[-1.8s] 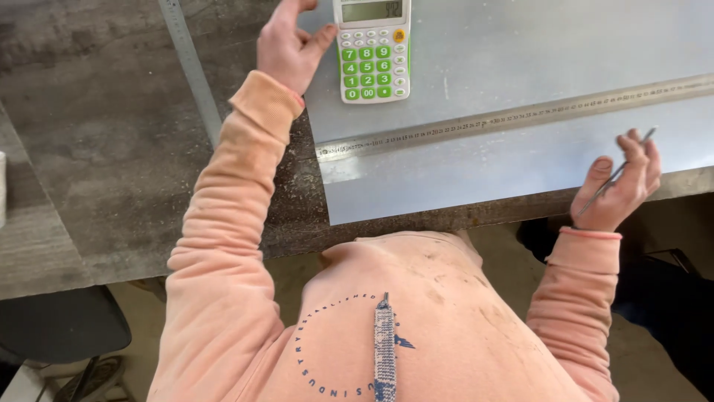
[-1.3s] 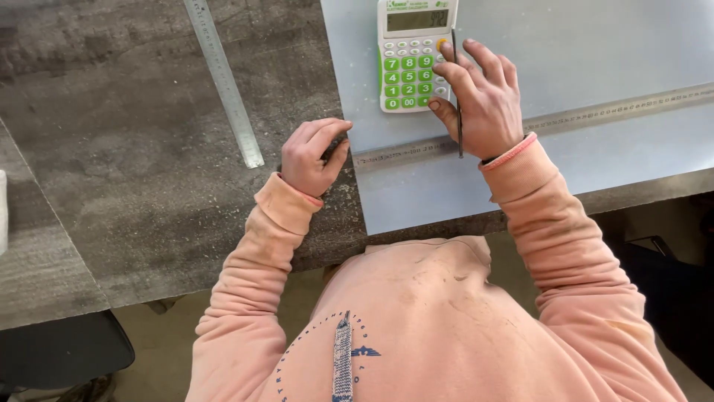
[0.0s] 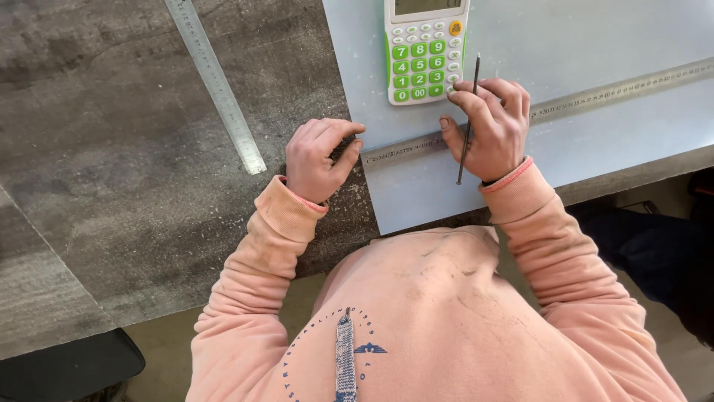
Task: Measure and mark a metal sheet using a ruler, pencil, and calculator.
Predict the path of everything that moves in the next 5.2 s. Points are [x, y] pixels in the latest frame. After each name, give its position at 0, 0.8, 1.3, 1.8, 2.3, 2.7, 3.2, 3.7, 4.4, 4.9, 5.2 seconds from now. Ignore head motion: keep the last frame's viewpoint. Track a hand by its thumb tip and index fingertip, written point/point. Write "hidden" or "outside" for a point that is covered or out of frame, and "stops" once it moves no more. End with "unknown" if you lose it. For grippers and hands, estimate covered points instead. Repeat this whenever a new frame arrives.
thin metal scribe (long nail): [469, 119] [417, 90] [467, 68] [467, 165] [455, 173] [466, 148] [425, 107] [421, 124] [414, 128] stops
left hand: [358, 142]/[358, 130] [357, 144]/[357, 131] [359, 141]/[360, 128] [409, 212]/[424, 191] [405, 215]/[415, 174] [405, 211]/[414, 173] [397, 200]/[406, 169] stops
right hand: [444, 113]/[454, 96] [392, 102]/[401, 68] [447, 74]/[461, 42] [446, 163]/[452, 151] [439, 171]/[440, 160] [454, 160]/[452, 144] [389, 133]/[403, 118] [383, 135]/[400, 128] [385, 132]/[402, 138] [394, 139]/[410, 136] [384, 132]/[395, 140]

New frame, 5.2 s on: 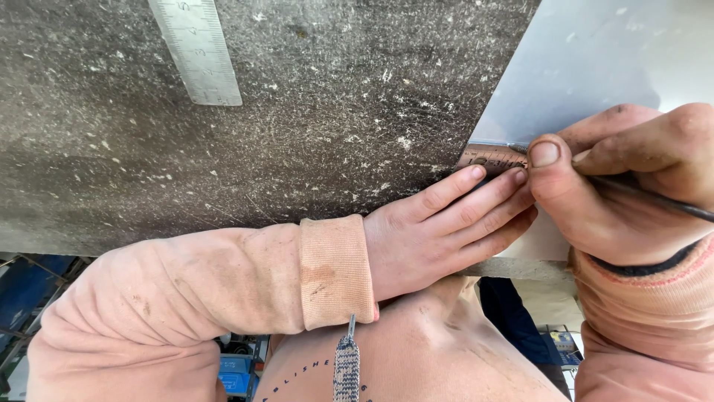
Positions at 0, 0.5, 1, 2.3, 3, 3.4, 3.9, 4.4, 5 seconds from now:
thin metal scribe (long nail): [636, 191] [643, 195] [689, 207] outside outside outside outside outside outside
left hand: [472, 239]/[528, 207] [474, 240]/[533, 209] [475, 245]/[539, 205] [475, 250]/[543, 213] [470, 248]/[537, 209] stops
right hand: [543, 137]/[552, 165] [542, 143]/[548, 164] [558, 144]/[620, 162] outside [596, 183]/[585, 168] [582, 152]/[639, 162] [590, 139]/[647, 166] stops

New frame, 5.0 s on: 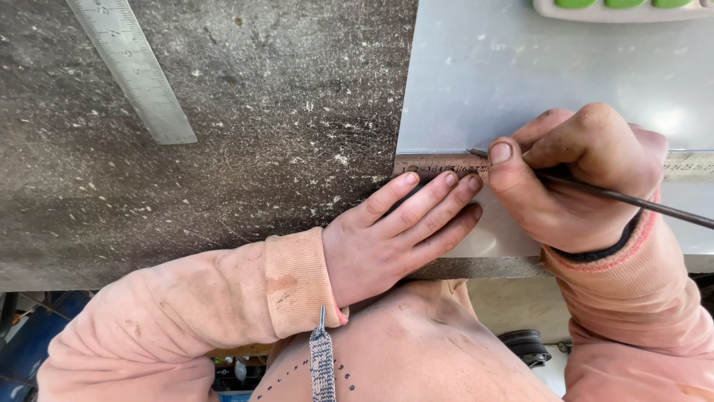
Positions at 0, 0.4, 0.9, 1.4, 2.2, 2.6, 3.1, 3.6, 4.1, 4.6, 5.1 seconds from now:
thin metal scribe (long nail): [602, 193] [601, 193] [606, 197] [607, 202] outside outside [688, 202] [700, 186] outside [650, 118] outside
left hand: [427, 246]/[473, 204] [428, 243]/[474, 205] [427, 246]/[472, 205] [429, 245]/[475, 205] [427, 249]/[475, 209] [431, 255]/[480, 212] [441, 253]/[487, 214] [473, 250]/[530, 217] [468, 255]/[534, 217] stops
right hand: [493, 143]/[541, 159] [493, 144]/[539, 161] [489, 147]/[538, 165] [487, 149]/[535, 165] [679, 146]/outside outside [565, 161]/[564, 130] [623, 131]/[611, 87] outside [569, 84]/[635, 15] outside

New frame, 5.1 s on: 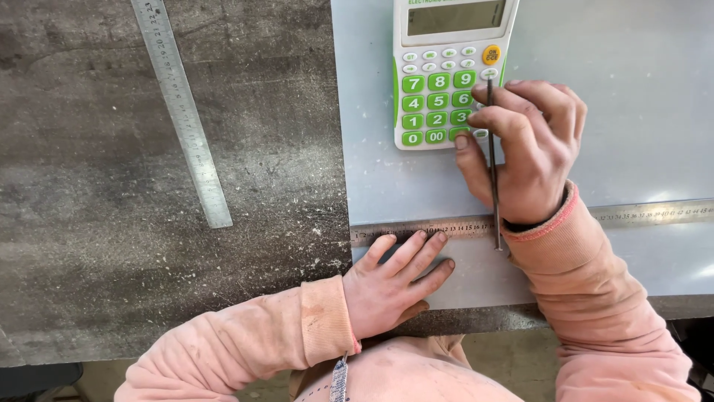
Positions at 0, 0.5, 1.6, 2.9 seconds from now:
thin metal scribe (long nail): [493, 163] [493, 145] [534, 187] [517, 193]
right hand: [463, 129]/[479, 116] [451, 128]/[478, 92] [512, 143]/[502, 141] [502, 163]/[500, 149]

